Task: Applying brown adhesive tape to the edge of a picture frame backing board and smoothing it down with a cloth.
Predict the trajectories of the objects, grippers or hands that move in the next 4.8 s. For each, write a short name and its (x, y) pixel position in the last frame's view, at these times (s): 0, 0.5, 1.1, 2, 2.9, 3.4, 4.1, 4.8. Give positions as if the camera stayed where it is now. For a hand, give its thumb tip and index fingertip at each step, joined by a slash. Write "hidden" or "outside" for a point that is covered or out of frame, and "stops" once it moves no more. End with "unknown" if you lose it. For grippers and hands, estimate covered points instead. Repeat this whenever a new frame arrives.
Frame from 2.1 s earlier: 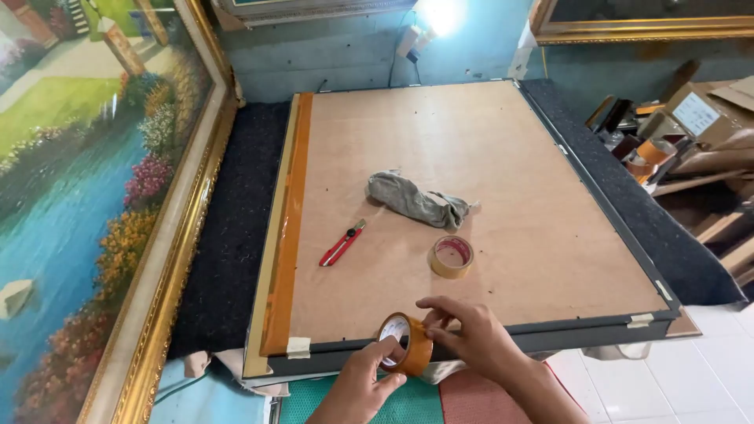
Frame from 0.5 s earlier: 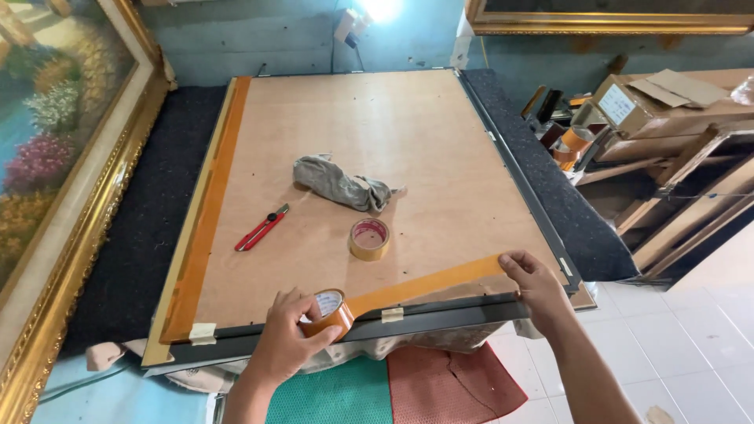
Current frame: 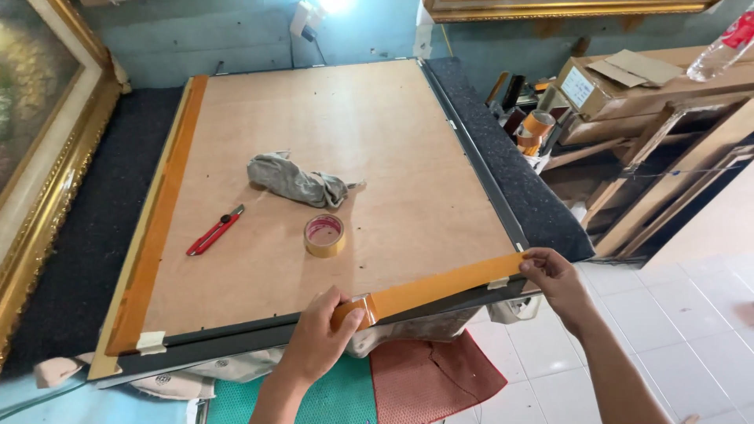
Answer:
brown adhesive tape roll: (352, 314) (405, 299) (417, 315) (420, 315) stops
left hand: (359, 310)/(345, 319) (422, 320)/(414, 321) (440, 330)/(433, 329) (442, 328)/(437, 331) (447, 327)/(440, 329) (448, 328)/(439, 331) (450, 334)/(432, 344) (452, 333)/(434, 339)
right hand: (522, 264)/(521, 256) (552, 278)/(557, 258) (550, 280)/(555, 263) (550, 275)/(554, 261) (544, 266)/(548, 252) (552, 274)/(542, 270) (526, 290)/(517, 258) (469, 292)/(455, 276)

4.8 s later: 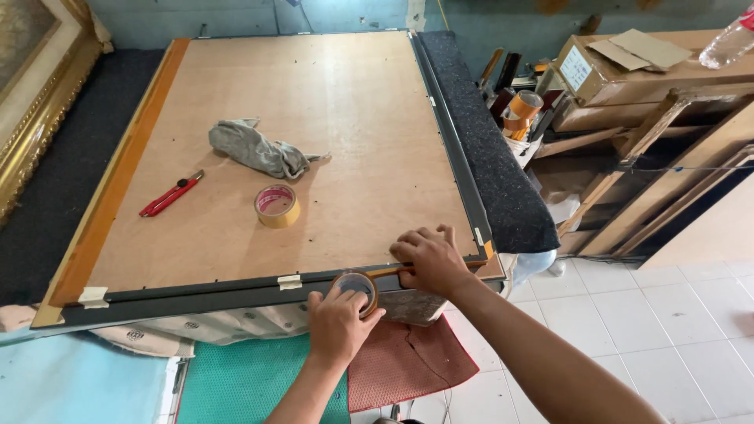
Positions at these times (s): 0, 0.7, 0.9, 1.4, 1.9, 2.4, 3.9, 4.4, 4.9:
brown adhesive tape roll: (355, 293) (351, 294) (347, 296) (201, 310) (141, 310) (143, 306) (157, 305) (159, 310) (107, 310)
left hand: (382, 311)/(360, 315) (380, 318)/(351, 315) (360, 338)/(343, 312) (195, 322)/(204, 312) (153, 330)/(145, 323) (173, 316)/(149, 326) (194, 306)/(173, 318) (193, 326)/(155, 330) (114, 330)/(115, 324)
right hand: (404, 272)/(392, 254) (387, 273)/(374, 255) (392, 287)/(372, 252) (351, 303)/(342, 258) (272, 300)/(273, 273) (277, 300)/(272, 263) (279, 285)/(279, 256) (241, 304)/(247, 265) (251, 304)/(254, 264)

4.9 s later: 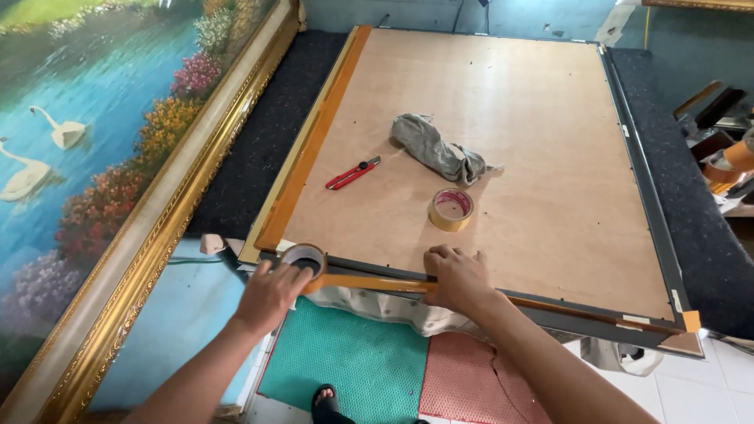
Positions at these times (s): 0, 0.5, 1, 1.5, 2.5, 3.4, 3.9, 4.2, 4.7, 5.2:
brown adhesive tape roll: (304, 266) (211, 248) (213, 233) (215, 225) stops
red utility knife: (353, 173) (353, 173) (353, 173) (353, 173) (353, 173) (353, 173) (353, 173) (353, 173) (353, 199) (265, 258)
left hand: (305, 285)/(308, 280) (188, 256)/(200, 257) (209, 249)/(200, 247) (207, 240)/(200, 238) (208, 239)/(201, 236) (208, 238)/(198, 237) (209, 238)/(198, 238) (209, 235)/(199, 234) (204, 236)/(198, 240) (203, 238)/(197, 242)
right hand: (422, 298)/(426, 260) (330, 262)/(354, 232) (240, 257)/(261, 225) (244, 254)/(267, 227) (253, 247)/(271, 225) (251, 250)/(271, 227) (244, 247)/(268, 227) (289, 184)/(302, 187) (332, 191)/(348, 182) (240, 230)/(235, 236)

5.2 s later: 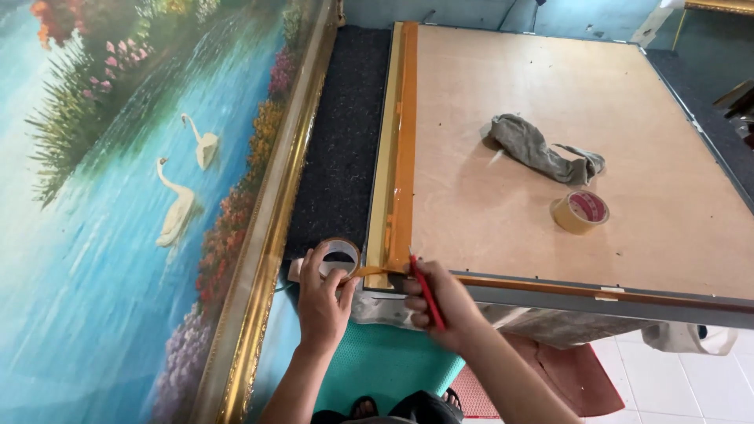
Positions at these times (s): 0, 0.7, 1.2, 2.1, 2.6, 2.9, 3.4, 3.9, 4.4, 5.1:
brown adhesive tape roll: (338, 259) (341, 264) (341, 263) (338, 264) (344, 242) (411, 217) (421, 221) stops
red utility knife: (426, 292) (400, 320) (400, 317) (410, 295) (426, 284) (454, 278) (478, 226) stops
left hand: (355, 277)/(347, 282) (356, 283)/(347, 287) (357, 283)/(347, 284) (357, 282)/(343, 285) (358, 256)/(347, 262) (427, 236)/(415, 231) (366, 277)/(375, 264) (379, 273)/(377, 264) (380, 283)/(378, 263) (381, 263)/(379, 263)
right hand: (416, 264)/(410, 272) (390, 291)/(382, 305) (388, 288)/(381, 299) (403, 261)/(388, 272) (413, 258)/(407, 258) (441, 253)/(436, 256) (474, 233)/(480, 220) (458, 223)/(462, 198) (412, 290)/(414, 269) (410, 265)/(415, 260)

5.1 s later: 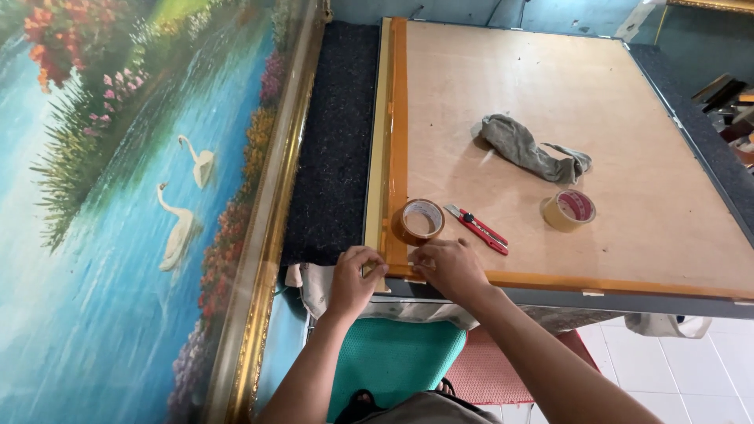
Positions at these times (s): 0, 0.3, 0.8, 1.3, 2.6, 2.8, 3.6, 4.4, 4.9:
left hand: (386, 267)/(383, 267) (387, 267)/(384, 266) (381, 258)/(382, 253) (445, 250)/(443, 247) outside outside outside outside outside
right hand: (414, 267)/(418, 263) (413, 268)/(417, 262) (419, 258)/(420, 251) (516, 291)/(519, 286) outside outside outside outside outside

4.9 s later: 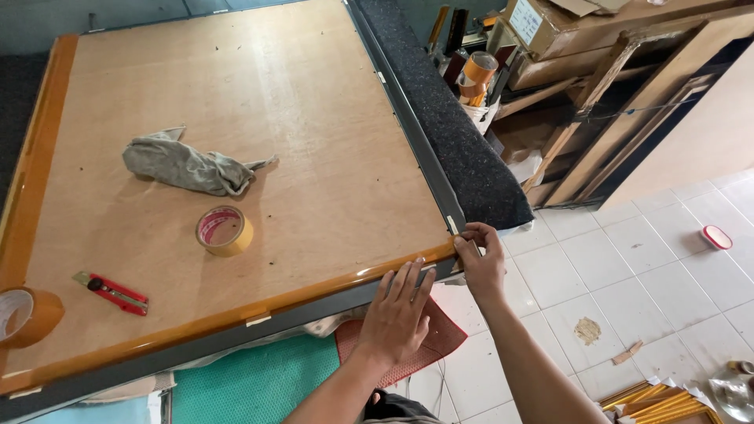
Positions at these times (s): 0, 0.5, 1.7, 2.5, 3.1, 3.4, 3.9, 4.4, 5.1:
gray cloth: (188, 166) (188, 166) (204, 140) (380, 320) (256, 308) (382, 294) (296, 302) (407, 262) (298, 325)
left hand: (426, 317)/(433, 272) (423, 304)/(424, 255) (103, 302)/(58, 269) (385, 291)/(404, 275) (225, 313)/(227, 303) (242, 318)/(240, 306) (268, 309)/(264, 296) (237, 324)/(231, 313) (188, 365)/(154, 348)
right hand: (459, 240)/(466, 229) (450, 241)/(468, 228) (221, 120)/(221, 132) (384, 295)/(415, 264) (235, 331)/(235, 307) (374, 266)/(382, 261) (274, 314)/(275, 304) (398, 272)/(390, 263) (262, 325)/(257, 317)

